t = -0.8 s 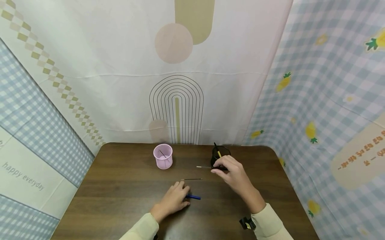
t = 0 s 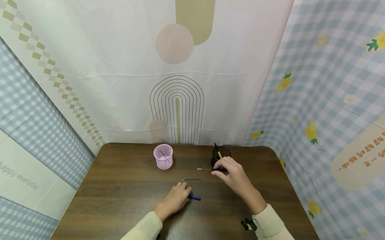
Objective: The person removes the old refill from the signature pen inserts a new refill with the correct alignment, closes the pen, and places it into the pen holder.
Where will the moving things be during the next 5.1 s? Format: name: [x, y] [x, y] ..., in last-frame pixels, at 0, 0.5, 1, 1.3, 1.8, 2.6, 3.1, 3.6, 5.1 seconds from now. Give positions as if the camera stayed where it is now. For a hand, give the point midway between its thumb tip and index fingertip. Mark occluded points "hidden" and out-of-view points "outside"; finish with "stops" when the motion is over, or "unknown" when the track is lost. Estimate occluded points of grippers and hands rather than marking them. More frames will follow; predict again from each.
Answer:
blue pen barrel: [194, 198] [194, 196] [191, 190] [191, 185] [190, 177] [191, 168] [193, 168] [196, 168] [201, 169]
left hand: [191, 196] [191, 193] [189, 188] [188, 184] [186, 177] [187, 169] [189, 168] [191, 168] [196, 168]

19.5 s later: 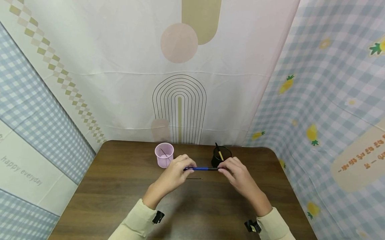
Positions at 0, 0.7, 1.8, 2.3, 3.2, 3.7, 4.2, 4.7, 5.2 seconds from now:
blue pen barrel: [197, 169] [197, 168] [198, 169] [199, 170] [201, 169] [203, 167] [217, 154] [223, 148] [225, 148]
black pen grip with refill: [214, 169] [214, 169] [215, 170] [215, 171] [216, 169] [217, 166] [232, 153] [237, 147] [240, 147]
left hand: [196, 169] [196, 169] [197, 169] [198, 170] [201, 169] [204, 168] [198, 162] [196, 165] [194, 172]
right hand: [220, 170] [220, 170] [219, 171] [219, 173] [214, 170] [217, 167] [230, 155] [236, 148] [238, 148]

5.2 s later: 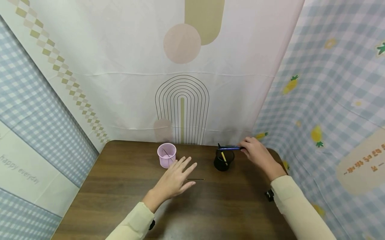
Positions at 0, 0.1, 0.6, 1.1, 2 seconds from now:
blue pen barrel: [228, 149] [229, 150] [230, 151] [227, 153] [221, 158]
left hand: [197, 173] [196, 174] [195, 178] [193, 181] [192, 183]
right hand: [241, 149] [241, 149] [239, 149] [236, 150] [230, 154]

